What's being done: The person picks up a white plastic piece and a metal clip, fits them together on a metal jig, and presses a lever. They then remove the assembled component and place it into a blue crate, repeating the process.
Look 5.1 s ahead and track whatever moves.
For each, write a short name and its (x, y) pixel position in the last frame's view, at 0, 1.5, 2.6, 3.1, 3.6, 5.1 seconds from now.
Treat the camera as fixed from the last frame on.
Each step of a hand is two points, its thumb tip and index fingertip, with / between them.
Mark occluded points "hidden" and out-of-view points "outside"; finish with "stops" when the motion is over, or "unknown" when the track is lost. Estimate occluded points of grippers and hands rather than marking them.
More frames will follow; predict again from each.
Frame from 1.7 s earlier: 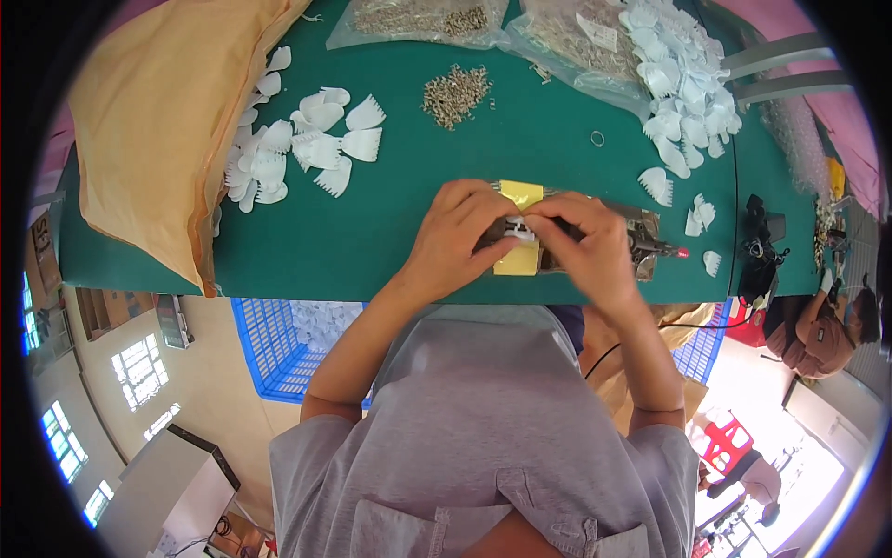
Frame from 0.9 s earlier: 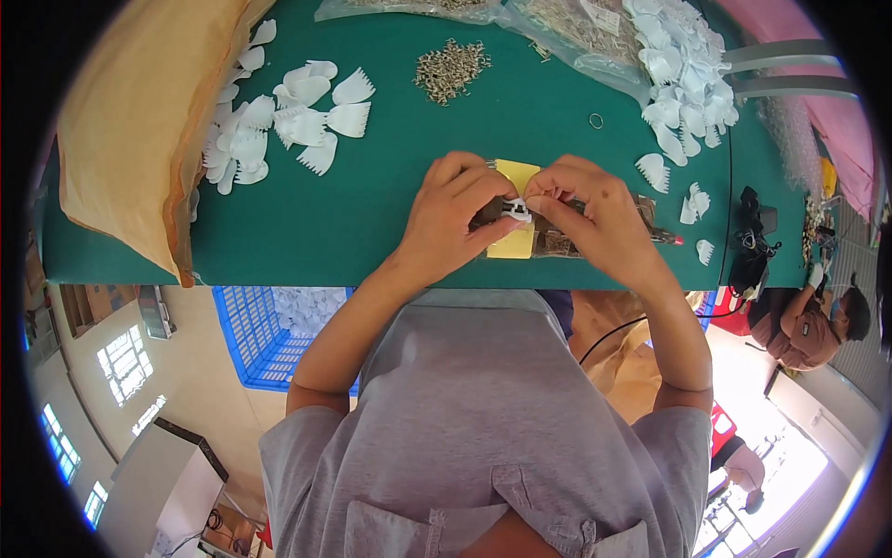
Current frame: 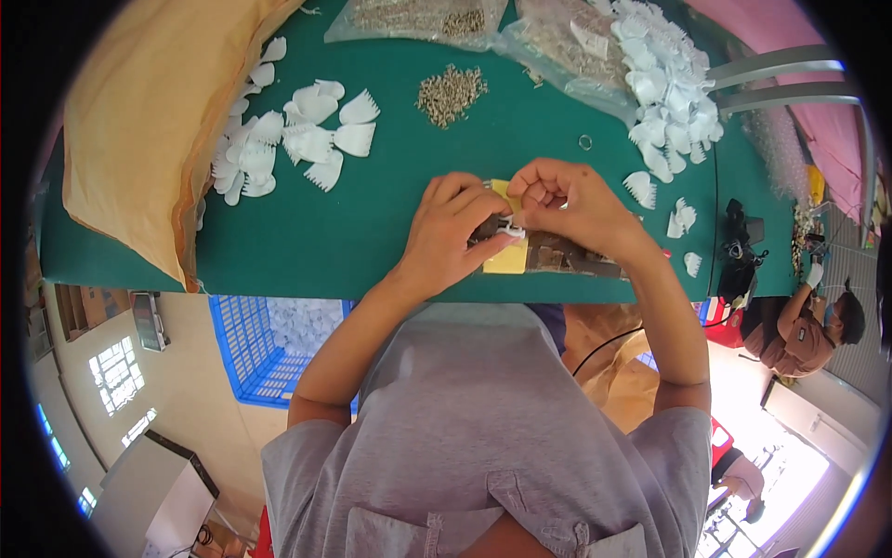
white plastic claw clip: (511, 227) (516, 229) (359, 318) hidden hidden hidden
white toothed plastic clip half: (311, 142) (311, 142) (311, 142) (355, 155) (402, 170) hidden
white toothed plastic clip half: (640, 187) (640, 187) (640, 187) (640, 187) (643, 180) (512, 202)
white toothed plastic clip half: (355, 138) (355, 138) (355, 138) (357, 139) (418, 192) (394, 150)
left hand: (510, 243)/(503, 213) (512, 243)/(508, 220) (366, 339)/(364, 307) (355, 150)/(355, 122) (421, 173)/(414, 159) (500, 275)/(513, 269)
right hand: (523, 210)/(520, 196) (642, 217)/(639, 207) (708, 229)/(701, 246) (680, 219)/(677, 215) (636, 190)/(643, 168) (521, 197)/(518, 192)

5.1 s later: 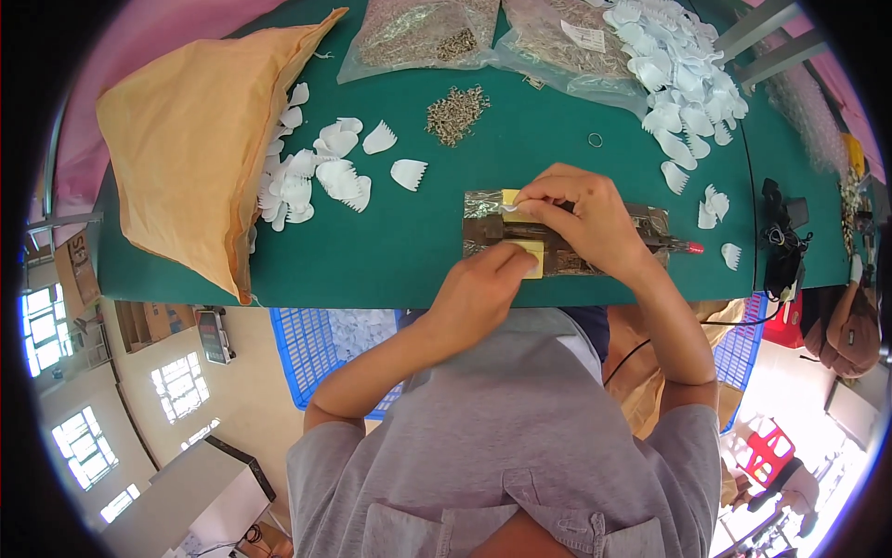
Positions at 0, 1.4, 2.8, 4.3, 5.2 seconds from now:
white toothed plastic clip half: (513, 208) (518, 220) stops
left hand: (520, 280)/(531, 273) (515, 245)/(500, 171) (515, 249)/(514, 180) (525, 252)/(523, 224) (526, 250)/(519, 222)
right hand: (528, 203)/(525, 198) (534, 220)/(542, 216) (541, 225)/(540, 219) (550, 157)/(546, 148) (537, 233)/(533, 225)

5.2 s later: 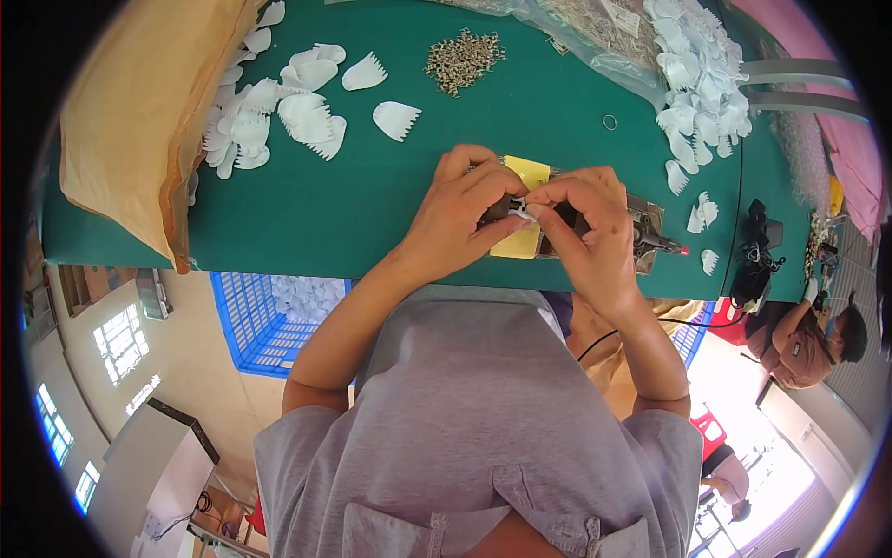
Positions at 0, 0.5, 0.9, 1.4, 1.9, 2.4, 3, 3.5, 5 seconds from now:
white toothed plastic clip half: (523, 215) (524, 214) (519, 211) (527, 213) (514, 212) (518, 212) (520, 212) (521, 213) (391, 296)
white toothed plastic clip half: (523, 201) (526, 200) (522, 199) (530, 202) (518, 200) (521, 200) (524, 199) (524, 201) (390, 282)
thin metal pin: hidden hidden hidden hidden hidden hidden (506, 95) (544, 211) hidden
left hand: (518, 226)/(517, 194) (521, 226)/(518, 196) (522, 220)/(515, 195) (524, 219)/(520, 198) (516, 221)/(513, 199) (520, 222)/(513, 198) (522, 220)/(514, 197) (522, 221)/(519, 196) (410, 302)/(394, 269)
right hand: (537, 211)/(537, 202) (531, 207)/(533, 190) (556, 186)/(551, 166) (675, 205)/(678, 198) (573, 81)/(566, 65) (582, 80)/(571, 69) (509, 105)/(518, 100) (557, 217)/(552, 202) (708, 231)/(691, 229)

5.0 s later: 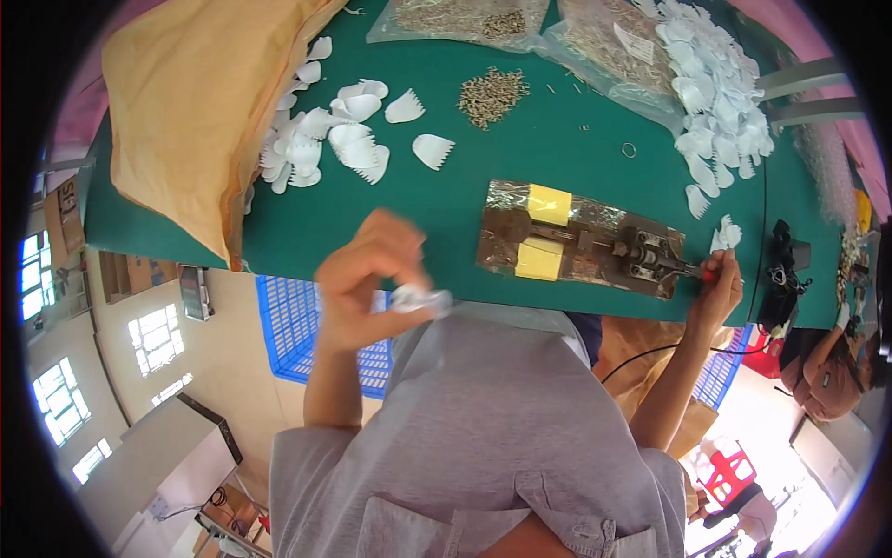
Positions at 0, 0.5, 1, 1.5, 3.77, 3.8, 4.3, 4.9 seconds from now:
white toothed plastic clip half: (432, 151) (424, 151) (511, 250) (535, 236) (548, 239) stops
white toothed plastic clip half: (697, 201) (697, 201) (698, 213) (577, 207) (542, 224) (543, 224) (544, 224) (538, 222)
left hand: (436, 313)/(421, 281) (390, 165)/(419, 144) (478, 254)/(498, 241) (524, 253)/(567, 228) (538, 244)/(549, 197) (539, 244)/(550, 196) (539, 247)/(547, 197) (537, 241)/(544, 191)
right hand: (732, 253)/(716, 252) (702, 214)/(707, 206) (702, 212)/(695, 190) (583, 216)/(581, 195) (546, 155)/(536, 143) (544, 157)/(534, 146) (549, 165)/(550, 158) (558, 231)/(555, 226)

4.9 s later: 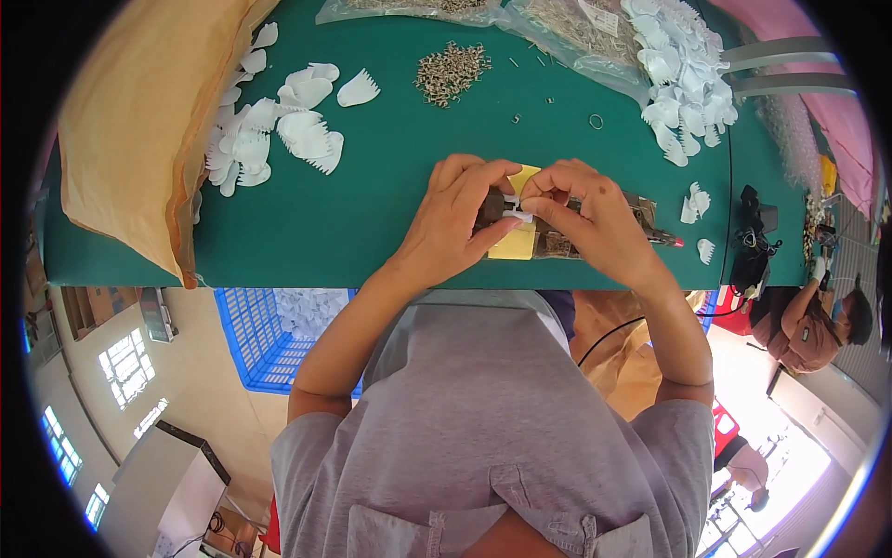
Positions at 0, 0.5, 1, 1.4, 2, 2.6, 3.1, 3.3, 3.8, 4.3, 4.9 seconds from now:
left hand: (509, 220)/(514, 167) (513, 224)/(515, 165) (513, 223)/(522, 173) (521, 224)/(518, 200) (518, 220)/(512, 197) (514, 221)/(505, 198) stops
right hand: (532, 208)/(528, 203) (525, 210)/(528, 209) (540, 229)/(529, 209) (686, 246)/(686, 232) (543, 203)/(544, 196) (533, 205)/(538, 202) (535, 206)/(542, 203) (530, 208)/(537, 204) (562, 102)/(560, 97) (605, 116)/(602, 110) (512, 77)/(524, 72)

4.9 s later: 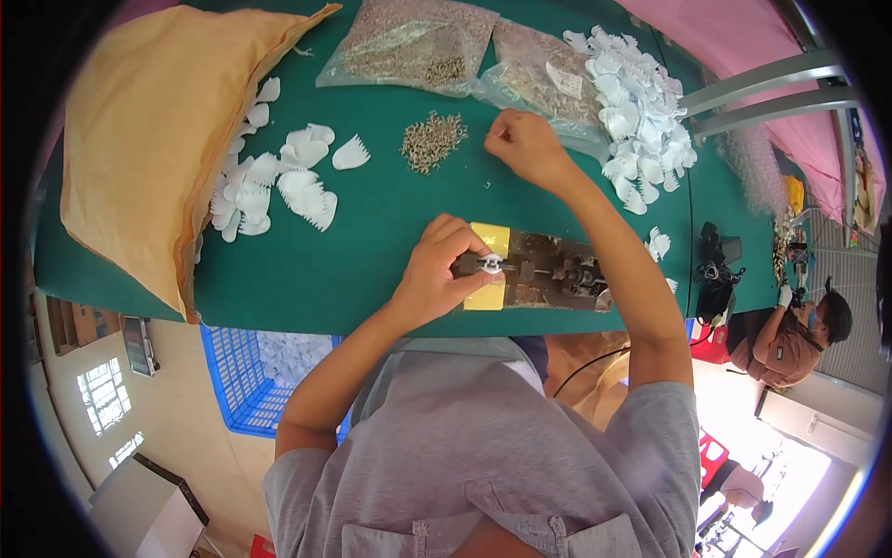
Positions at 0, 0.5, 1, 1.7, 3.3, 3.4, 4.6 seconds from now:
red-handled jig lever: (632, 282) (632, 282) (632, 282) (669, 287) (632, 281) (632, 281) hidden
white toothed plastic clip half: (350, 153) (350, 153) (350, 153) (350, 153) (462, 291) (472, 299) (485, 273)
white toothed plastic clip half: hidden hidden hidden hidden (622, 170) (610, 168) (503, 205)
left hand: (495, 279)/(478, 258) (490, 275)/(481, 254) (490, 277)/(483, 255) (491, 273)/(484, 258) (442, 268)/(460, 253) (455, 288)/(472, 276) (470, 279)/(485, 246)
right hand: (484, 142)/(495, 137) (509, 271)/(509, 263) (514, 273)/(515, 259) (701, 267)/(681, 277) (603, 180)/(604, 176) (611, 176)/(613, 170) (521, 208)/(503, 184)

